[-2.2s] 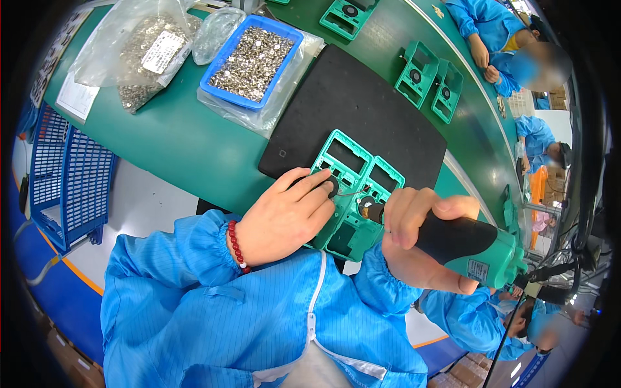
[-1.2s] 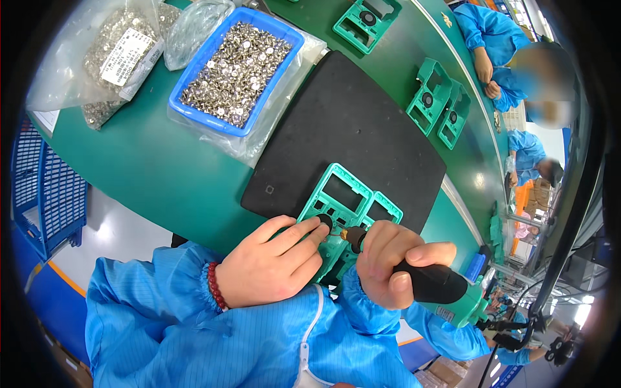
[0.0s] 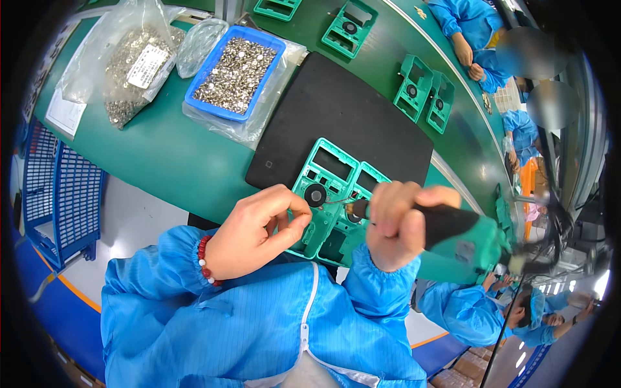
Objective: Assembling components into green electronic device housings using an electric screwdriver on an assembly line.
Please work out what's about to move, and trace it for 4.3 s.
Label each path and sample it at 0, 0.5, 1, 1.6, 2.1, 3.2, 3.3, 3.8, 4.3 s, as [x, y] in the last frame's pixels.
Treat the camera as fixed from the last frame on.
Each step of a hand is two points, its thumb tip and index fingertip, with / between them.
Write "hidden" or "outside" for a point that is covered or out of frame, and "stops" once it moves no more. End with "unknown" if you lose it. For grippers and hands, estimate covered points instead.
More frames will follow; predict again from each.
green and black electric screwdriver: [448, 231] [414, 209] [457, 275] [458, 276] [446, 283] [415, 206] [412, 199] [410, 202] [414, 215]
green plastic housing with speaker: [316, 197] [316, 197] [316, 197] [316, 197] [316, 197] [318, 185] stops
left hand: [300, 218]/[299, 219] [293, 213]/[306, 219] [325, 221]/[343, 214] [321, 232]/[328, 217] [330, 241]/[330, 231] [300, 217]/[315, 191] [297, 216]/[314, 190] [297, 224]/[318, 197] [298, 218]/[314, 190]
right hand: [412, 222]/[429, 193] [384, 193]/[393, 176] [441, 281]/[451, 244] [485, 319]/[444, 257] [472, 320]/[436, 270] [380, 193]/[394, 181] [378, 186]/[389, 176] [376, 193]/[381, 182] [376, 196]/[388, 179]

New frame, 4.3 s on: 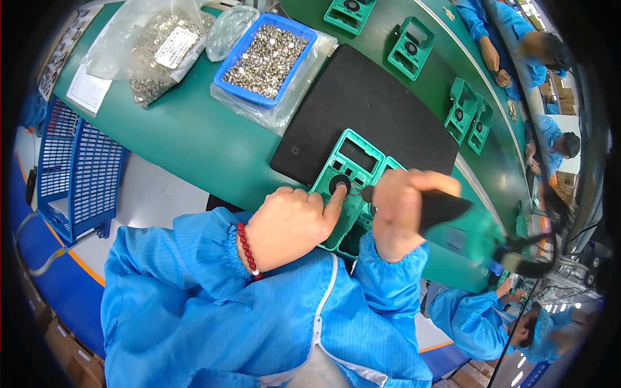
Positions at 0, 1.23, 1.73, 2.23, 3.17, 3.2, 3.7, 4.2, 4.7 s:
green and black electric screwdriver: [446, 217] [487, 270] [499, 260] [495, 257] [498, 270] [500, 274] [489, 256] [504, 269] [499, 309]
green plastic housing with speaker: [342, 184] [287, 89] [359, 160] [339, 189] stops
left hand: [318, 217]/[338, 189] [201, 119]/[201, 143] [340, 224]/[319, 209] [298, 231]/[292, 225] [369, 245]/[376, 235] [377, 237]/[384, 231] [382, 231]/[378, 231] [377, 228]/[385, 216] [378, 245]/[370, 236]
right hand: [406, 192]/[419, 176] [470, 248]/[478, 234] [498, 232]/[485, 238] [475, 233]/[490, 223] [494, 272]/[498, 231] [500, 285]/[502, 235] [476, 250]/[479, 211] [500, 262]/[498, 230] [491, 304]/[498, 274]

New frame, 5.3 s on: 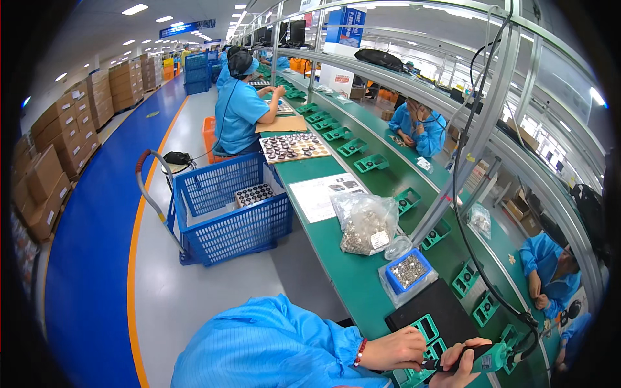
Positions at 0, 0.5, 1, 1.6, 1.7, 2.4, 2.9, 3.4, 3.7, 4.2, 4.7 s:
green and black electric screwdriver: [479, 359] [479, 353] [486, 357] [486, 344] [488, 345] [491, 325] [487, 317] [476, 302] [463, 304] [452, 303] [450, 300]
left hand: [417, 370]/[417, 363] [416, 371]/[418, 362] outside outside outside outside [406, 372]/[431, 380] [384, 357]/[398, 335] [381, 362]/[397, 342] [380, 364]/[375, 348] [380, 364]/[372, 349]
right hand: [471, 349]/[474, 339] [468, 345]/[471, 338] [484, 346]/[486, 338] [484, 337]/[485, 332] [483, 338]/[486, 334] [488, 322]/[486, 319] [483, 319]/[483, 313] [467, 313]/[471, 311] [442, 312]/[451, 313] [434, 313]/[444, 311] [433, 309]/[440, 311]

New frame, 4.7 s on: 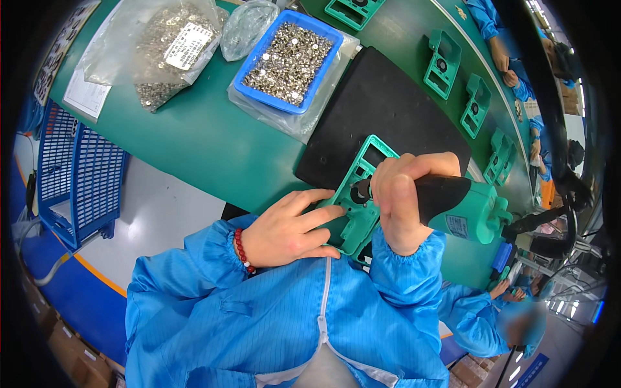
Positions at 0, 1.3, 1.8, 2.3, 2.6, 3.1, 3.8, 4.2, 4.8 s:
green and black electric screwdriver: [448, 204] [536, 240] [533, 251] [490, 230] [517, 237] stops
green plastic housing with speaker: [361, 192] [351, 188] [346, 184] [378, 167] [436, 106] [320, 32] [454, 9] [472, 51] [458, 61]
green plastic housing with speaker: [371, 244] [400, 220] [394, 212] [393, 216] [436, 154] [321, 77] [446, 36] [484, 75] [474, 86]
green plastic housing with speaker: [441, 65] [441, 65] [441, 65] [441, 65] [441, 65] [432, 64] [506, 108] [449, 139] [449, 155]
green plastic housing with speaker: [475, 107] [475, 107] [475, 107] [475, 107] [475, 107] [469, 104] [523, 113] [459, 135] [439, 136]
left hand: [333, 259]/[308, 238] [344, 265]/[357, 247] [341, 257]/[349, 248] [336, 214]/[335, 203] [361, 166]/[361, 154] [216, 99]/[209, 74] [394, 16]/[392, 10] [445, 63]/[447, 57] [444, 85]/[446, 78]
right hand: [393, 177]/[409, 170] [510, 210]/[524, 183] [485, 234]/[507, 202] [456, 250]/[478, 200] [482, 140]/[464, 118] [455, 61]/[468, 79] [528, 120]/[521, 113] [469, 139]/[466, 125] [457, 146]/[453, 135]

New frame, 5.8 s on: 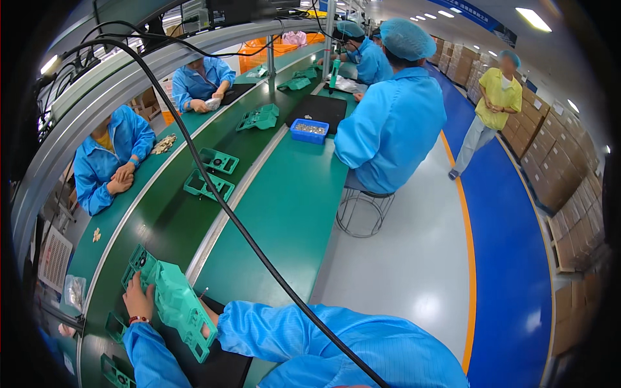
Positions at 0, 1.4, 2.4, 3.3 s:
green plastic housing with speaker: [131, 276] [142, 296] stops
green plastic housing with speaker: [186, 306] [194, 297] [192, 302] [226, 370]
green plastic housing with speaker: [176, 312] [181, 325] [177, 326] outside
left hand: [149, 290]/[139, 274] outside [223, 373]/[198, 365] outside
right hand: [197, 278]/[190, 279] [171, 299]/[163, 301] [175, 294]/[167, 294] outside

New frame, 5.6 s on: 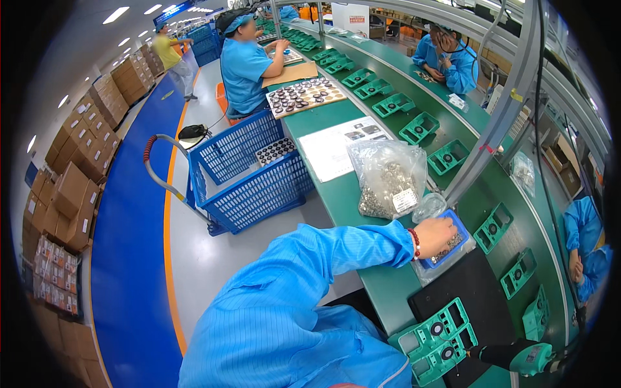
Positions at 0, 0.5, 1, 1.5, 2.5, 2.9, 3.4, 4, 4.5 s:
green and black electric screwdriver: [514, 356] [514, 356] [514, 356] [514, 356] [522, 350] [522, 348] [524, 357] [532, 352] [521, 358]
left hand: [444, 248]/[449, 237] [502, 239]/[518, 106] [489, 272]/[482, 62] [495, 272]/[507, 191] [440, 241]/[441, 238] [445, 240]/[447, 237] [460, 256]/[459, 256] [442, 305]/[443, 305] [436, 347]/[445, 343]

